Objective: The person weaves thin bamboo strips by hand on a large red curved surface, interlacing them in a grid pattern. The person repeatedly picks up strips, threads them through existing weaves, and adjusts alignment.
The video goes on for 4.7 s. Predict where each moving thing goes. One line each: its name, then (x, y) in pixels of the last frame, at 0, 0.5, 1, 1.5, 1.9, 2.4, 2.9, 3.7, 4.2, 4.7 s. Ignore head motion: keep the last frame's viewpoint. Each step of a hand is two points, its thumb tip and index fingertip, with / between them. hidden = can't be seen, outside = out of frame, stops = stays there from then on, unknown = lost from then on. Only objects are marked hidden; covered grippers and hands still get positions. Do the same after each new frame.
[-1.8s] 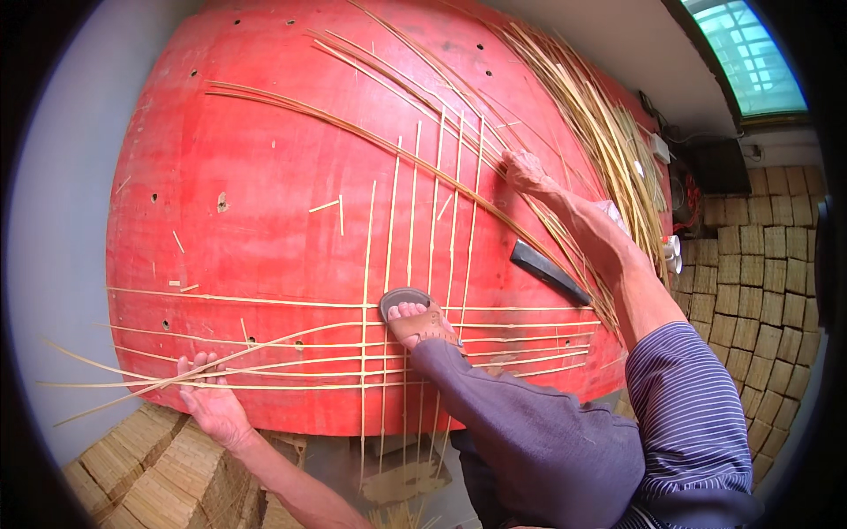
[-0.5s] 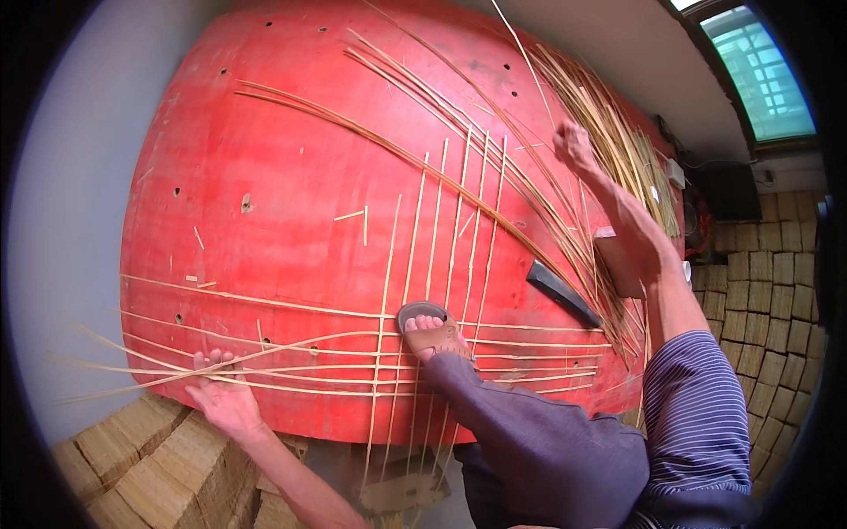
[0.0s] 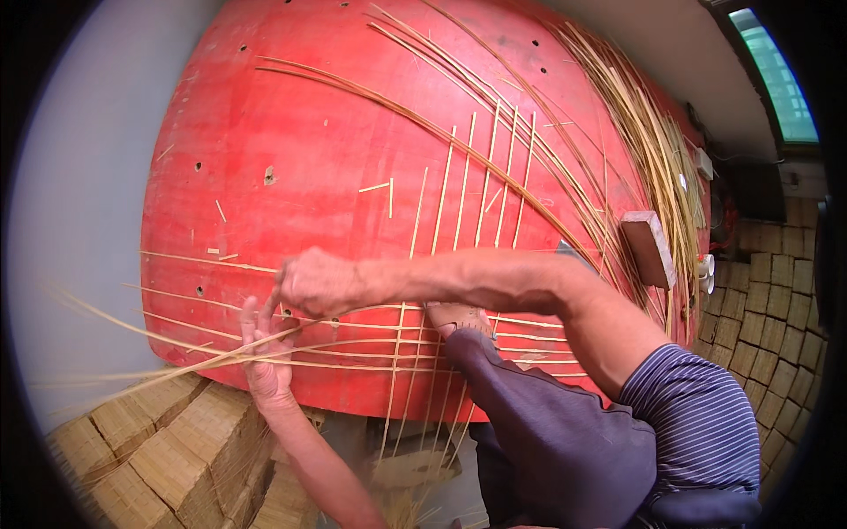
thin bamboo cross strip 1: (271, 317) (311, 279) (307, 331) (318, 369) (330, 360) (351, 297) (352, 291) (350, 297) (349, 306) (374, 308)
left hand: (250, 336)/(250, 298) (244, 380)/(250, 367) (291, 384)/(292, 368) (310, 383)/(312, 375) (322, 394)/(318, 383) (332, 409)/(326, 399) (326, 422)/(322, 413) (323, 426)/(326, 418) (341, 384)/(329, 377) (375, 381)/(364, 374)
right hand: (299, 297)/(294, 294) (373, 226)/(371, 226) (361, 203)/(364, 202) (343, 229)/(337, 228) (354, 227)/(345, 227) (377, 228)/(367, 220) (391, 154)/(394, 134) (377, 186)/(380, 165) (360, 272)/(361, 268) (385, 272)/(386, 269)

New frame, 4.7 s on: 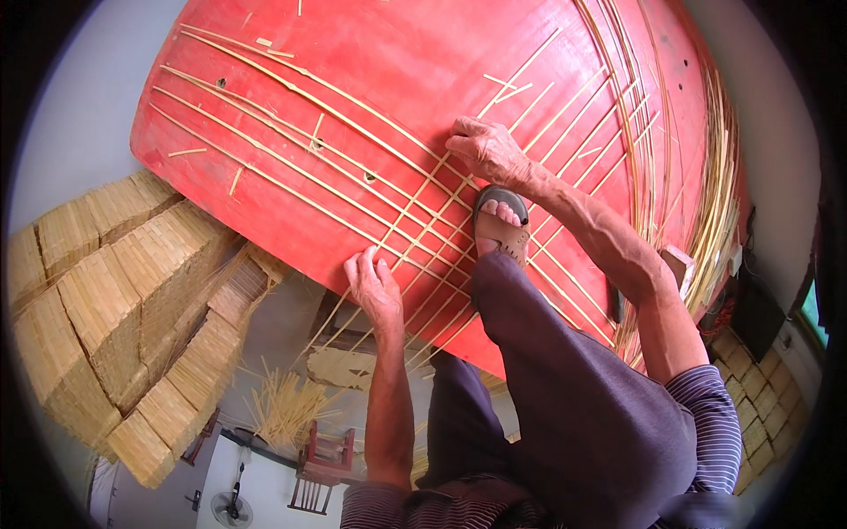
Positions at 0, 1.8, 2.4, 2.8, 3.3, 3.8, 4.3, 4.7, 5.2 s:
thin bamboo cross strip 1: (426, 183) (418, 199) stops
left hand: (380, 262)/(373, 248) (400, 186)/(386, 170) (388, 188)/(380, 168) (368, 234)/(366, 214) (372, 231)/(366, 214) (400, 212)/(394, 193) (401, 207)/(395, 191) (387, 219)/(384, 203) (389, 219)/(385, 204)
right hand: (460, 152)/(464, 150) (454, 222)/(453, 215) (448, 245)/(449, 238) (444, 274)/(443, 265) (442, 271)/(446, 267) (455, 238)/(458, 229) (458, 240)/(456, 230) (452, 259)/(453, 249) (449, 257)/(451, 249)

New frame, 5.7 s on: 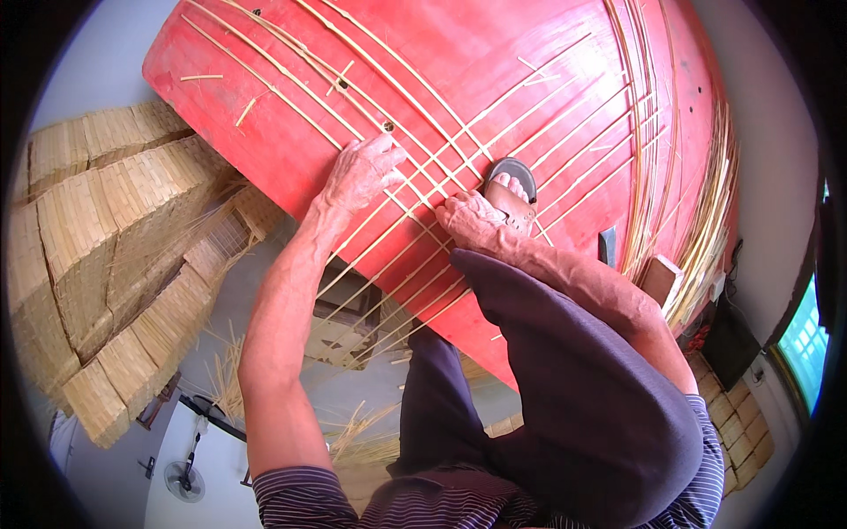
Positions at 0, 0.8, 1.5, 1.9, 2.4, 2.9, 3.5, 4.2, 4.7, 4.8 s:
thin bamboo cross strip 1: (433, 159) (437, 155) (445, 148) (470, 123) stops
long bamboo base strip 1: (453, 115) (453, 115) (453, 115) (453, 115) (453, 115) (453, 115) (453, 115) (453, 115) (460, 86) (466, 88)
long bamboo base strip 3: (422, 147) (422, 147) (422, 147) (422, 147) (422, 147) (422, 147) (422, 147) (422, 147) (410, 130) (425, 114)
long bamboo base strip 4: (410, 160) (394, 147) stops
long bamboo base strip 5: (397, 172) (397, 172) (397, 172) (397, 172) (397, 172) (397, 172) (397, 172) (352, 152) (387, 146) (404, 128)
left hand: (399, 175)/(395, 160) (398, 186)/(395, 174) (388, 202)/(394, 184) (400, 190)/(399, 182) (391, 191)/(396, 179) (395, 202)/(398, 190) (394, 204)/(397, 189) (323, 108)/(322, 112) (353, 69)/(361, 57) (328, 63)/(360, 54)
right hand: (449, 224)/(452, 218) (467, 145)/(470, 141) (492, 123)/(494, 116) (535, 249)/(543, 257) (530, 217)/(537, 226) (421, 143)/(421, 136) (430, 146)/(427, 135) (402, 127)/(402, 115) (415, 110)/(423, 94) (418, 108)/(426, 90)

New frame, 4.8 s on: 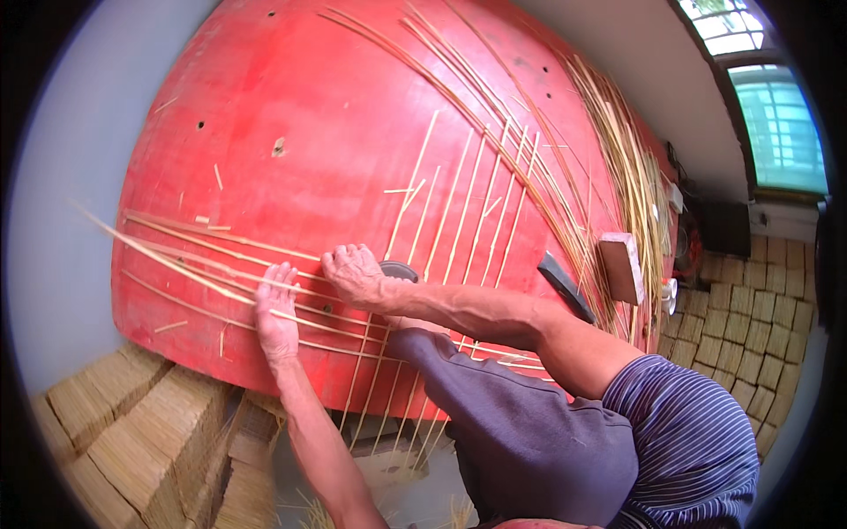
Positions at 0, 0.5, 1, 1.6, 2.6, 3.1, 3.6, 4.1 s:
left hand: (257, 292)/(274, 264) (251, 278)/(289, 250) (250, 281)/(287, 253) (248, 281)/(285, 255) (251, 281)/(283, 259) stops
right hand: (339, 278)/(336, 260) (358, 257)/(352, 248) (543, 209)/(549, 212) (556, 198)/(555, 201) (554, 194)/(554, 196) (556, 190)/(554, 190) (560, 184)/(557, 184) (576, 168)/(572, 168)

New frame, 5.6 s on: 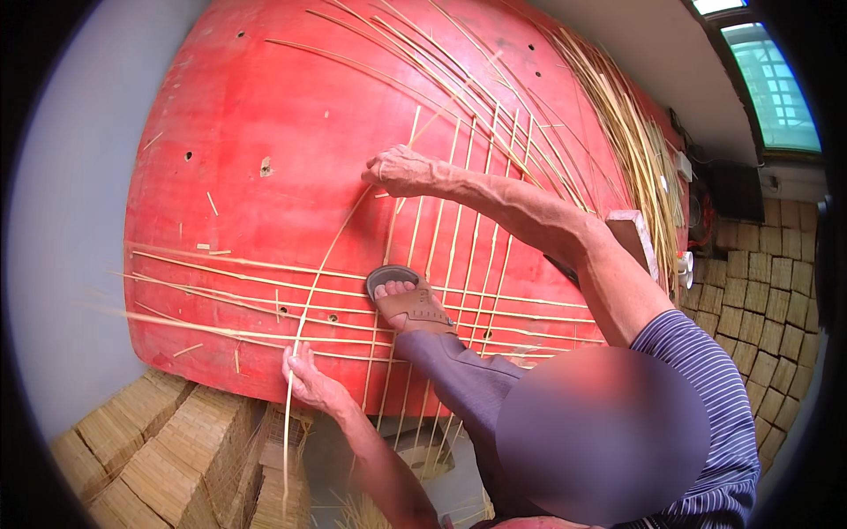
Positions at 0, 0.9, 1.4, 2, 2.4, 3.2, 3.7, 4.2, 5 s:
thin bamboo cross strip 2: (331, 246) (335, 267) (339, 272) (340, 269) (350, 262) (380, 281) (367, 270) stops
long bamboo base strip 1: (355, 275) (355, 275) (355, 275) (355, 275) (355, 275) (355, 275) (322, 253) (319, 261) (340, 273)
long bamboo base strip 2: (352, 294) (352, 294) (352, 294) (352, 294) (352, 294) (352, 294) (352, 294) (352, 294) (332, 300)
long bamboo base strip 4: (347, 325) (347, 325) (347, 325) (347, 325) (347, 325) (347, 325) (347, 325) (322, 319) (328, 331)
long bamboo base strip 6: (341, 356) (341, 356) (341, 356) (341, 356) (341, 356) (341, 356) (332, 344) (320, 355) (324, 361)
left hand: (289, 360)/(289, 347) (311, 409)/(312, 398) (311, 418)/(316, 409) (312, 417)/(321, 410) (322, 372)/(312, 365) (353, 362)/(344, 356) (289, 336)/(290, 333) (274, 326)/(280, 315) (211, 338)/(208, 300)
right hand: (381, 185)/(381, 181) (354, 230)/(352, 223) (358, 235)/(352, 228) (357, 235)/(352, 227) (352, 240)/(350, 238) (369, 240)/(367, 235) (323, 279)/(324, 265) (317, 286)/(317, 282) (433, 194)/(430, 184)

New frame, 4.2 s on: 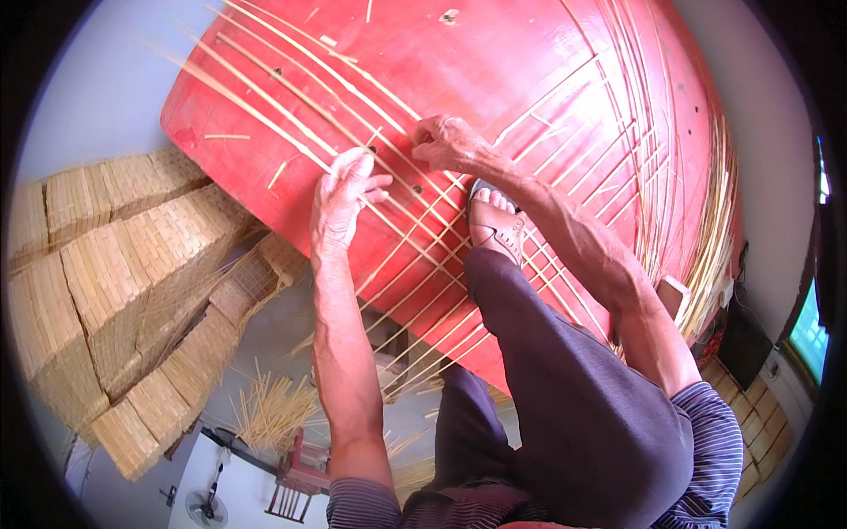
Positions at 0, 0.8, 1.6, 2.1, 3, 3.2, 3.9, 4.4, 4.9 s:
thin bamboo cross strip 3: (617, 120) (617, 120) (509, 103) (422, 102) (418, 144) (417, 144) (425, 138) (432, 160) (431, 170)
long bamboo base strip 1: (434, 132) (449, 155) stops
long bamboo base strip 2: (423, 149) (448, 170) (444, 169) (435, 172) stops
long bamboo base strip 4: (405, 185) (430, 195) (423, 193) (412, 198) stops
long bamboo base strip 6: (383, 218) (410, 222) (405, 220) (392, 226) (384, 223) stops
left hand: (357, 159)/(361, 156) (297, 120)/(312, 87) (274, 114)/(305, 85) (277, 168)/(287, 156) (280, 265)/(297, 257) (285, 261)/(301, 254) (338, 233)/(333, 226) (378, 236)/(371, 218) (379, 231)/(374, 223)
right hand: (419, 152)/(418, 150) (563, 150)/(566, 141) (570, 81)/(552, 62) (467, 101)/(483, 94) (508, 76)/(520, 63) (509, 75)/(520, 61) (465, 117)/(463, 110) (471, 140)/(473, 137) (469, 144)/(476, 135)

